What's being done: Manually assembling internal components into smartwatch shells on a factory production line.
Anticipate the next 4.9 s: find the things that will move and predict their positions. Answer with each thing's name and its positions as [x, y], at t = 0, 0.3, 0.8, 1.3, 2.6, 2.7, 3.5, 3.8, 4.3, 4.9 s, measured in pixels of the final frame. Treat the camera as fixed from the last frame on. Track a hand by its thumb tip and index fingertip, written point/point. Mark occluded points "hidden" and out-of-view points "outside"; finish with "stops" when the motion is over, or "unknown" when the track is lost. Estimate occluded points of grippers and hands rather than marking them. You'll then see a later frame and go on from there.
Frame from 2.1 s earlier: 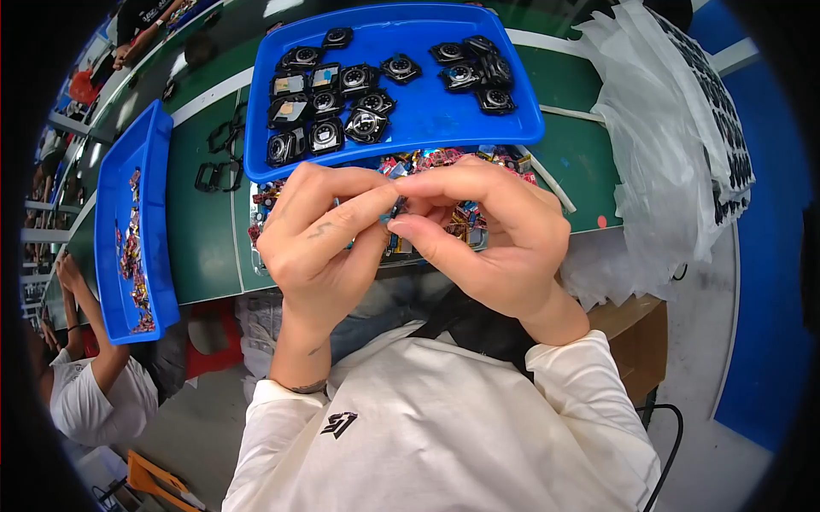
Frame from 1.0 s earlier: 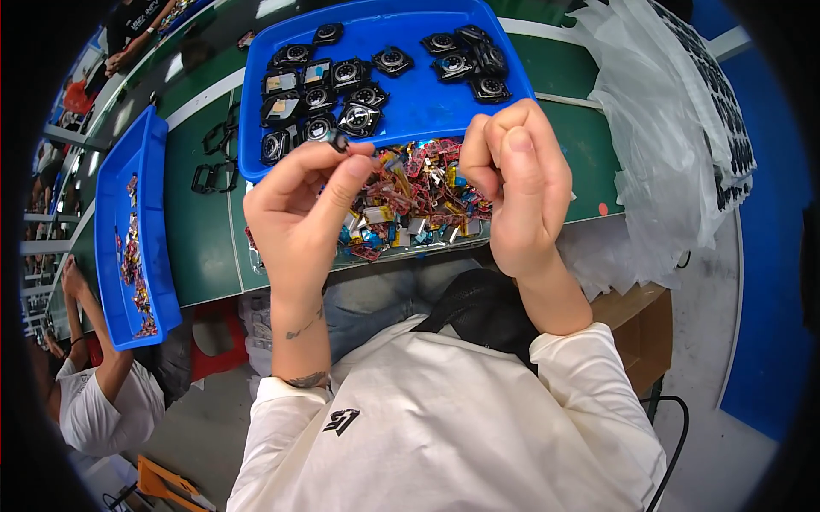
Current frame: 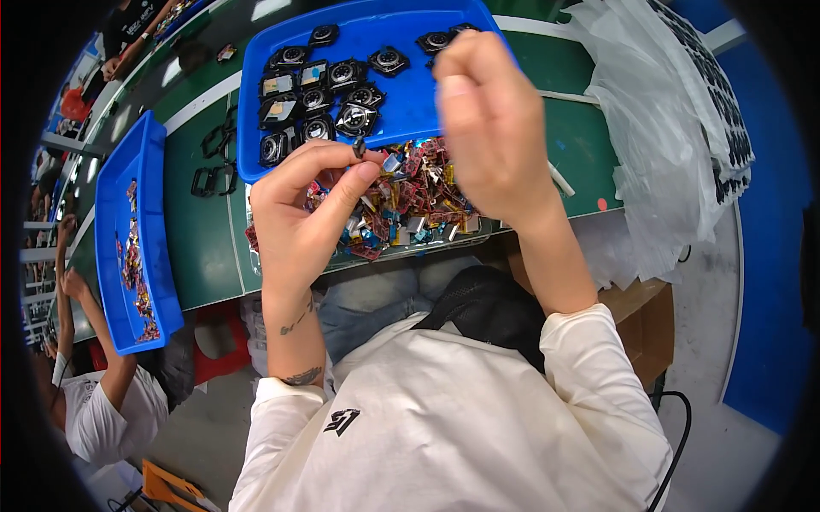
red circuit board with battery: [368, 154] [341, 147] [334, 137] [325, 138] [394, 215] [399, 220] [372, 247] [369, 263] [352, 272] [334, 257]
left hand: [373, 168]/[364, 162] [328, 146]/[322, 140] [309, 133]/[308, 124] [299, 136]/[297, 128] [374, 227]/[380, 219] [377, 229]/[382, 221] [390, 252]/[371, 240] [398, 261]/[393, 251] [388, 263]/[389, 259] [362, 254]/[364, 250]
right hand: [436, 79]/[440, 90] [526, 122]/[515, 136] [693, 266]/[675, 269] [675, 238]/[676, 242] [405, 192]/[398, 176] [412, 195]/[402, 168] [413, 228]/[413, 208] [414, 225]/[416, 223] [419, 232]/[414, 232] [445, 174]/[454, 178]

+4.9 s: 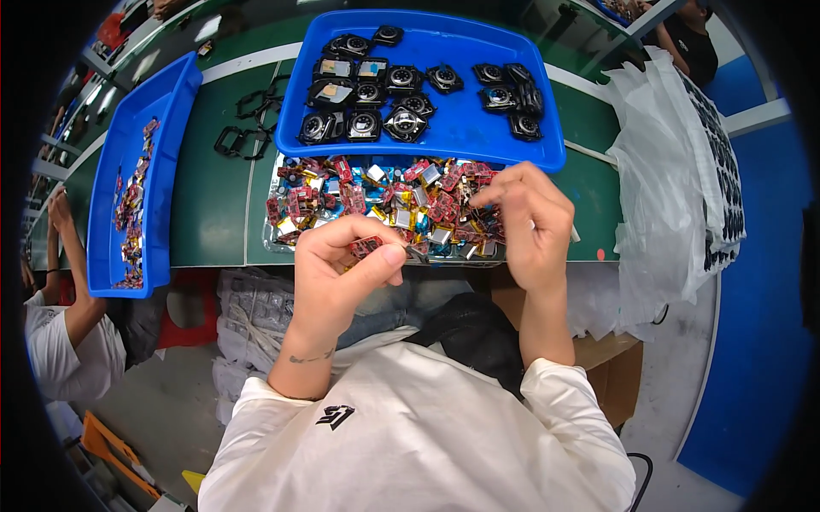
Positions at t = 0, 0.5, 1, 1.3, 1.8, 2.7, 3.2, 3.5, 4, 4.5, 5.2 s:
red circuit board with battery: [366, 247] [352, 243] [345, 242] [334, 241] [382, 231] [387, 221] [428, 227] [425, 225] [424, 224] [428, 162] [451, 18]
black smartwatch shell: [405, 124] [405, 124] [406, 122] [461, 108] [440, 218] [432, 216] [451, 213] [447, 219] [448, 227] [446, 171] [454, 21]
left hand: [397, 251]/[397, 247] [377, 246]/[378, 242] [372, 244]/[374, 241] [363, 244]/[360, 239] [420, 227]/[421, 215] [414, 215]/[409, 206] [415, 236]/[411, 228] [415, 235]/[411, 228] [417, 231]/[411, 225] [424, 153]/[415, 150] [451, 10]/[431, 1]
right hand: [483, 196]/[489, 202] [510, 172]/[521, 179] [432, 116]/[399, 106] [474, 89]/[459, 82] [428, 222]/[427, 172] [435, 224]/[416, 193] [451, 211]/[444, 183] [449, 218]/[443, 196] [439, 223]/[434, 199] [489, 189]/[495, 164] [493, 175]/[494, 170]

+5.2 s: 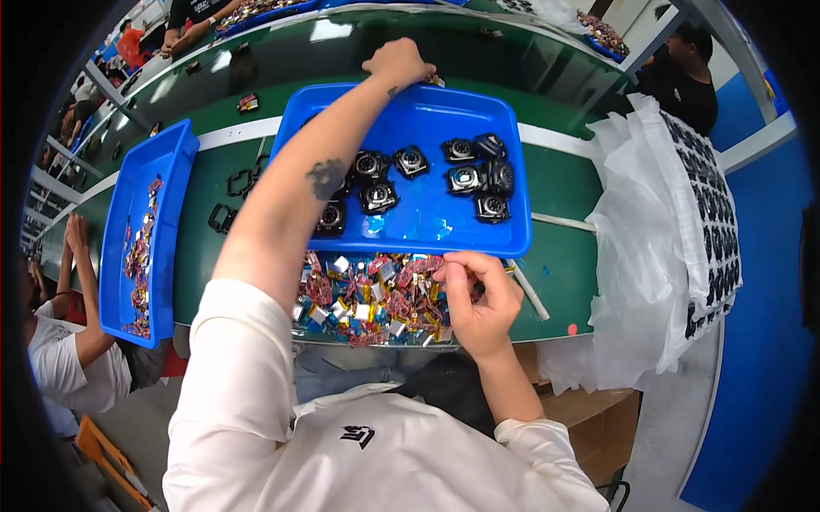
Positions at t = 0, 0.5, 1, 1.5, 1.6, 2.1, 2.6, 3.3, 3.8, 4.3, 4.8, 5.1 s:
red circuit board with battery: [433, 79] [404, 76] stops
black smartwatch shell: [437, 82] [410, 80] stops
red circuit board with battery: hidden [423, 269] [385, 277] [383, 300] [382, 306] [373, 310] [389, 315] [377, 314] [378, 322] [375, 328] [351, 333] [349, 321]
left hand: [432, 72]/[413, 62] [346, 288]/[342, 273] [340, 291]/[335, 285] [361, 314]/[354, 308] [367, 323]/[356, 314] [365, 328]/[357, 321] [373, 335]/[385, 322] [357, 312]/[352, 304] [373, 336]/[367, 320] [372, 335]/[368, 329] [376, 337]/[373, 330] [357, 330]/[358, 324]
right hand: [453, 265]/[453, 259] [457, 265]/[451, 261] [409, 296]/[401, 284] [395, 297]/[398, 274] [396, 303]/[396, 278] [391, 315]/[382, 311] [407, 300]/[412, 279] [385, 324]/[389, 308] [390, 314]/[394, 310] [387, 323]/[394, 319] [392, 329]/[394, 336] [426, 279]/[423, 270]

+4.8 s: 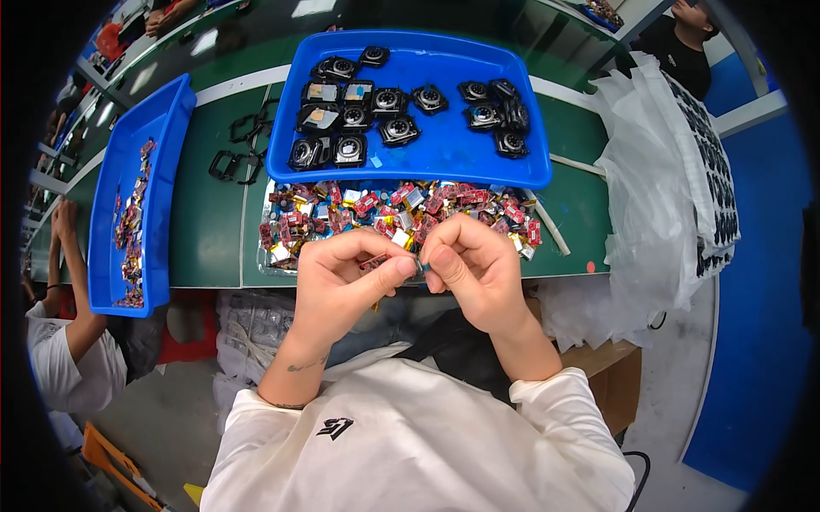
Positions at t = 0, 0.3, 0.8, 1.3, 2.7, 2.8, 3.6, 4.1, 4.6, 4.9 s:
red circuit board with battery: [379, 264] [377, 250] [359, 261] [365, 241] [383, 228] [382, 229] [405, 226] [410, 223] [429, 13] [420, 37]
black smartwatch shell: [483, 116] [483, 116] [491, 110] [416, 195] [419, 216] [419, 216] [415, 225] [419, 221] [435, 17] [425, 38]
left hand: [407, 265]/[403, 259] [388, 258]/[388, 252] [383, 265]/[384, 261] [398, 232]/[398, 226] [403, 228]/[398, 212] [399, 227]/[393, 211] [394, 234]/[376, 213] [400, 234]/[390, 227] [427, 11]/[408, 13] [419, 34]/[397, 22]
right hand: [429, 251]/[429, 261] [455, 205]/[453, 196] [493, 127]/[487, 85] [425, 193]/[423, 157] [428, 210]/[427, 188] [428, 210]/[430, 188] [416, 232]/[422, 208] [444, 218]/[457, 202] [471, 179]/[465, 169] [465, 185]/[462, 163]

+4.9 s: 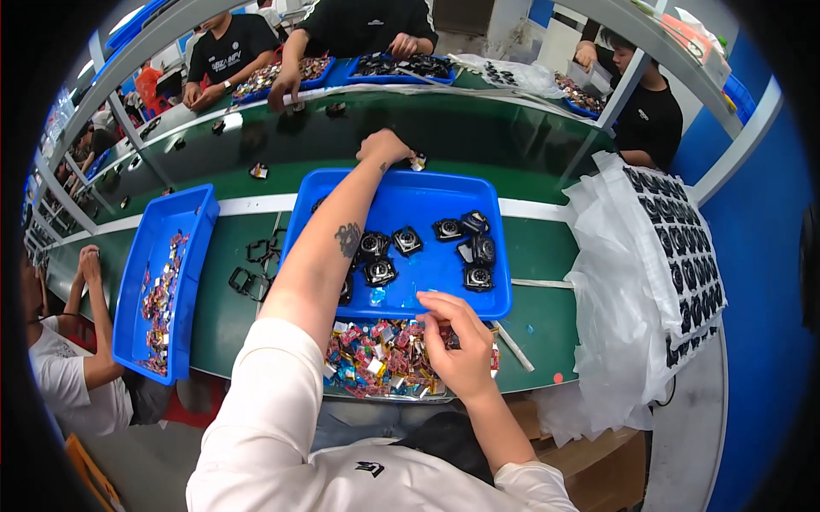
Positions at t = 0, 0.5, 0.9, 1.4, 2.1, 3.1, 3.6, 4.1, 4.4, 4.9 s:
red circuit board with battery: [414, 160] [270, 178] stops
black smartwatch shell: [418, 161] [273, 176] stops
red circuit board with battery: hidden [383, 330] [379, 332] [381, 348] [371, 360] [359, 382] [349, 379] [344, 377] [345, 353] [345, 350]
black smartwatch shell: [478, 276] [478, 276] [478, 276] [478, 276] [478, 276] [478, 276] [482, 271] [443, 297] [383, 335] [378, 341]
left hand: [412, 158]/[394, 144] [355, 284]/[346, 277] [349, 339]/[344, 336] [370, 360]/[364, 355] [358, 366]/[355, 354] [374, 389]/[373, 386] [359, 383]/[359, 382] [365, 383]/[364, 381] [367, 348]/[367, 343] [366, 336]/[367, 333]
right hand: [434, 316]/[428, 300] [426, 328]/[414, 322] [396, 339]/[400, 330] [388, 349]/[393, 343] [372, 381]/[379, 357] [388, 367]/[393, 373] [479, 285]/[488, 263] [446, 293]/[447, 266] [387, 348]/[390, 306] [377, 354]/[385, 320]

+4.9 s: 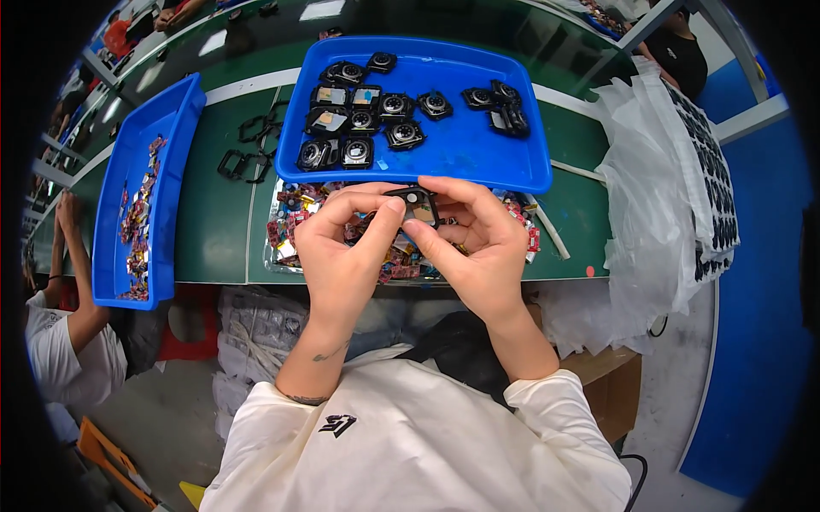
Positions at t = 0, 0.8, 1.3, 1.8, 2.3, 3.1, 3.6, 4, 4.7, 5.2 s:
red circuit board with battery: [365, 227] [388, 226] [386, 225] [386, 226] [415, 232] [433, 229] [423, 215] [416, 36] stops
black smartwatch shell: [413, 209] [430, 213] [426, 211] [426, 214] [439, 207] [453, 221] [443, 221] [427, 46] [422, 33] [422, 33]
left hand: [396, 205]/[396, 202] [414, 213]/[411, 212] [413, 214]/[409, 211] [412, 210]/[410, 210] [428, 222]/[426, 209] [424, 249]/[419, 236] [419, 229]/[409, 213] [411, 40]/[397, 46] [417, 43]/[411, 34] [377, 237]/[380, 218]
right hand: [412, 225]/[424, 181] [441, 217]/[441, 184] [443, 214]/[442, 186] [441, 213]/[443, 189] [457, 205]/[460, 189] [447, 214]/[459, 193] [438, 228]/[453, 211] [473, 194]/[475, 184] [482, 182]/[479, 183] [481, 188]/[475, 169]

